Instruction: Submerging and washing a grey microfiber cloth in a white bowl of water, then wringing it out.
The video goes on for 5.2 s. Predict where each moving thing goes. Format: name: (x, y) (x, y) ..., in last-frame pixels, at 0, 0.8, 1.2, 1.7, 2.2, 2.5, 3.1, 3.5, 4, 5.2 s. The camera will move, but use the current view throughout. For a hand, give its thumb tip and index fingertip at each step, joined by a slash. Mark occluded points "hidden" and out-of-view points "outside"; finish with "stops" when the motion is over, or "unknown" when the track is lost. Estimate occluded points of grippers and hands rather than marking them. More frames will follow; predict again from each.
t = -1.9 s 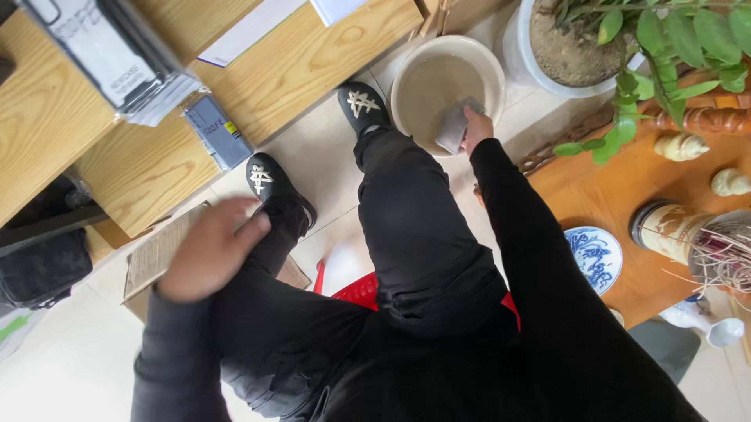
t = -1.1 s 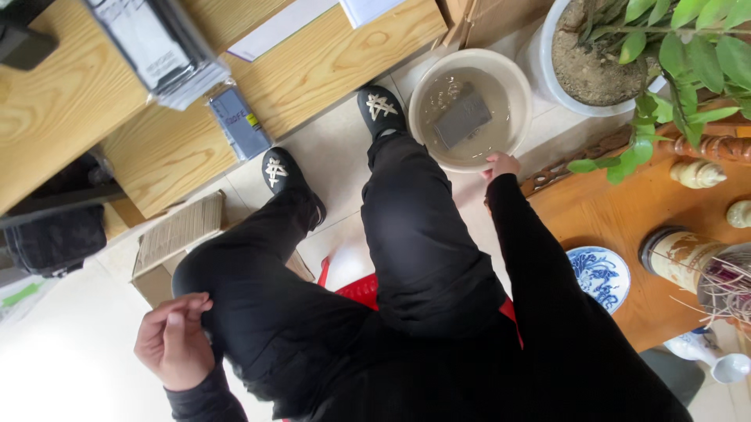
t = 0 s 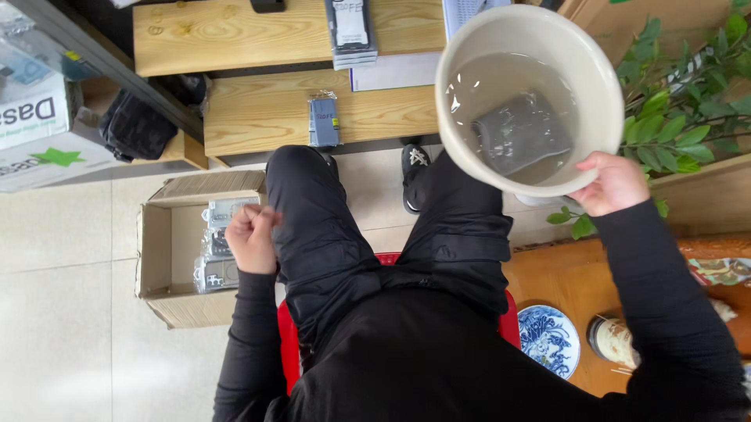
white plastic bowl: (528, 103) (394, 178) (395, 184) stops
grey microfiber cloth: (521, 132) (392, 198) (394, 198) (394, 198) (394, 198) (394, 198) (394, 198) (394, 198) (394, 198) (383, 187)
left hand: (269, 214)/(261, 239) (323, 165)/(321, 140) (329, 169)/(330, 142) (416, 195)/(405, 188) (589, 326)/(542, 291) (585, 368)/(570, 351) (486, 298)/(490, 304) (344, 134)/(346, 132) (351, 152)/(353, 128) (348, 148)/(347, 126)
right hand: (580, 173)/(580, 148) (427, 229)/(432, 223) (460, 215)/(460, 222) (394, 102)/(418, 117) (394, 128)/(418, 120) (396, 120)/(418, 127) (409, 112)/(420, 122) (380, 123)/(383, 126) outside (384, 196)/(383, 196)

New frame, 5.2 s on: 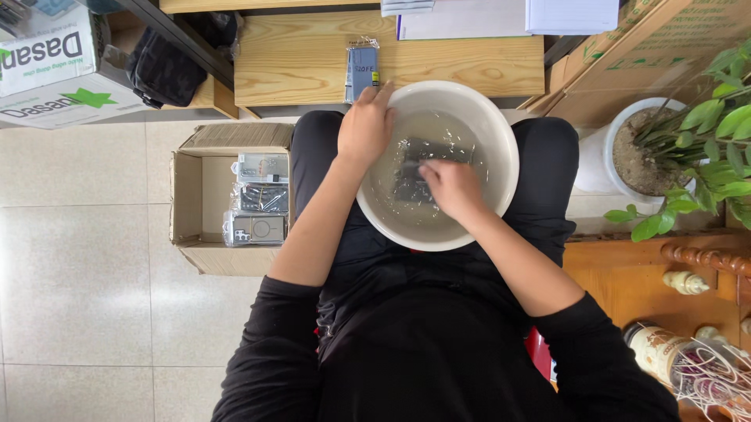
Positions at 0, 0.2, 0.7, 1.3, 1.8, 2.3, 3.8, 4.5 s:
grey microfiber cloth: (425, 168) (429, 173) (432, 162) (448, 179) (434, 175) (438, 166) (433, 182) (425, 165)
left hand: (389, 117)/(391, 91) (410, 143)/(404, 143) (423, 153)/(431, 165) (392, 156)/(398, 172) (419, 191)/(421, 160) (420, 153)/(403, 162) (427, 132)/(435, 145) (410, 171)/(396, 169)
right hand: (424, 175)/(423, 174) (444, 162)/(440, 163) (446, 160)/(439, 164) (518, 144)/(511, 159) (455, 185)/(444, 159) (454, 153)/(457, 154) (440, 129)/(432, 152) (445, 181)/(451, 173)

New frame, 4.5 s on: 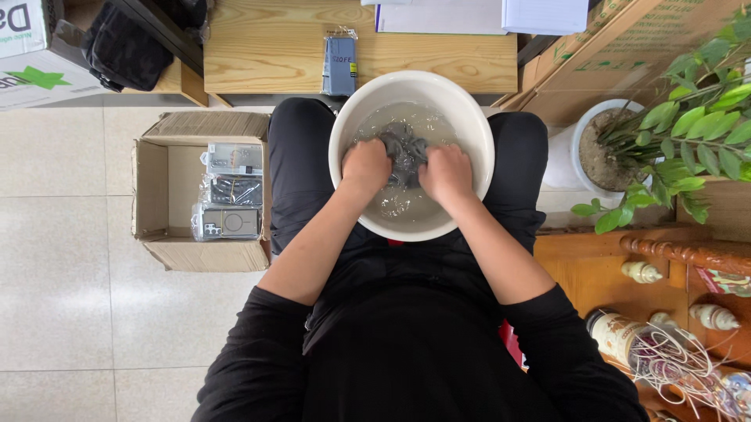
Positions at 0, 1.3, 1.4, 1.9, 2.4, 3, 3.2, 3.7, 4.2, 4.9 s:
grey microfiber cloth: (404, 156) (412, 180) (418, 165) (407, 159) (409, 174) (407, 178) (411, 178) (401, 153) (409, 162) (405, 159)
left hand: (389, 163)/(374, 160) (414, 134)/(421, 153) (420, 130)/(418, 149) (398, 126)/(391, 139) (410, 124)/(420, 138) (401, 127)/(412, 141) (404, 134)/(415, 146) (396, 125)/(387, 127) (373, 152)/(377, 148) (398, 116)/(408, 127)
right hand: (423, 173)/(429, 165) (417, 122)/(413, 141) (422, 121)/(427, 135) (419, 135)/(430, 141) (414, 123)/(408, 144) (413, 133)/(405, 155) (415, 129)/(406, 149) (409, 161)/(418, 159) (436, 149)/(444, 153) (417, 121)/(407, 142)

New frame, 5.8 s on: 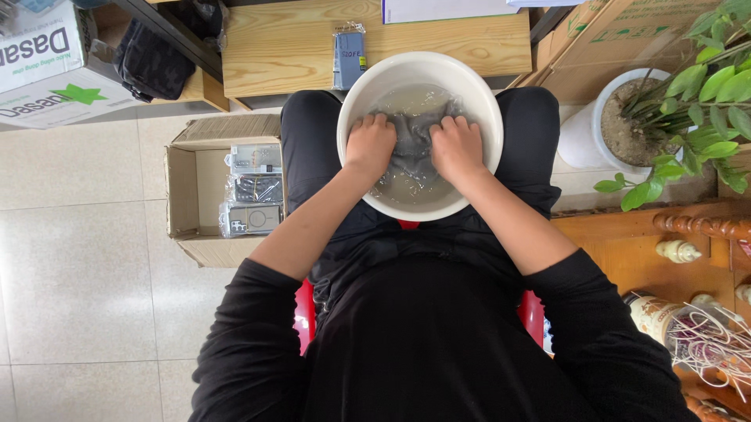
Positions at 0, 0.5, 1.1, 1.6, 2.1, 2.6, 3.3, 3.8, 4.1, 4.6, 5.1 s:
grey microfiber cloth: (413, 141) (418, 134) (415, 153) (409, 134) (417, 134) (419, 142) (418, 155) (410, 124) (412, 130) (406, 146) (419, 144)
left hand: (385, 142)/(388, 139) (420, 99)/(430, 108) (410, 108)/(421, 122) (402, 122)/(383, 119) (410, 104)/(414, 122) (414, 103)/(424, 118) (414, 111)/(422, 127) (394, 135)/(383, 118) (399, 121)/(395, 119) (407, 101)/(418, 108) (412, 111)/(423, 120)
right hand: (436, 154)/(439, 141) (430, 86)/(421, 104) (419, 92)/(412, 112) (416, 132)/(428, 126) (431, 96)/(427, 108) (421, 98)/(416, 116) (421, 101)/(417, 123) (430, 131)/(441, 116) (432, 121)/(445, 111) (413, 104)/(410, 126) (427, 90)/(419, 112)

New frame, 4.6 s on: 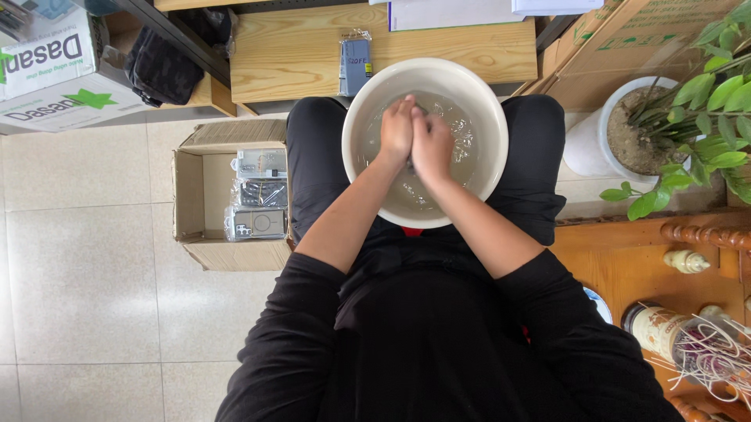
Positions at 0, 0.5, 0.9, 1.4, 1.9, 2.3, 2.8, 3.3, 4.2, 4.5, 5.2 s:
grey microfiber cloth: (412, 150) (426, 148) (422, 134) (421, 132) (413, 139) (412, 153) (424, 153) (414, 143) (416, 125) (426, 145) (424, 138)
left hand: (413, 104)/(425, 111) (418, 115)/(429, 124) (408, 104)/(407, 114) (404, 119)/(396, 122) (411, 98)/(422, 110) (410, 105)/(417, 117) (409, 106)/(417, 117) (404, 97)/(413, 107) (401, 148)/(401, 147) (417, 132)/(415, 117) (398, 135)/(412, 113)
right hand: (419, 108)/(417, 130) (434, 94)/(425, 116) (429, 107)/(432, 122) (437, 124)/(443, 113) (415, 111)/(416, 127) (417, 112)/(414, 134) (427, 103)/(419, 122) (420, 122)/(413, 140) (419, 155)/(420, 141) (428, 115)/(425, 115) (433, 124)/(434, 113)

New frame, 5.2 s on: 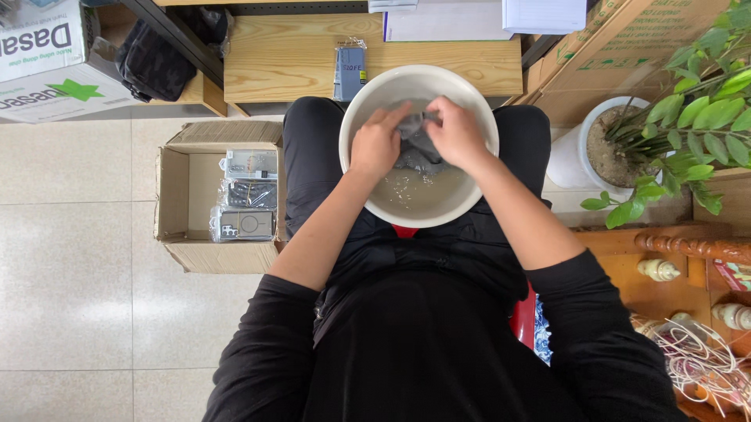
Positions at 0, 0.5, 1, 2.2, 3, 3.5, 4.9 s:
grey microfiber cloth: (418, 141) (406, 163) (419, 154) (445, 102) (417, 121) (419, 134) (416, 123)
left hand: (393, 137)/(407, 117) (393, 155)/(392, 152) (405, 156)/(401, 132) (443, 145)/(434, 134) (404, 124)/(434, 102) (414, 159)/(421, 114) (407, 129)/(411, 113)
right hand: (427, 128)/(428, 117) (412, 164)/(410, 153) (427, 132)/(425, 129) (466, 38)/(466, 58) (421, 164)/(459, 116) (425, 150)/(422, 121) (414, 150)/(422, 141)

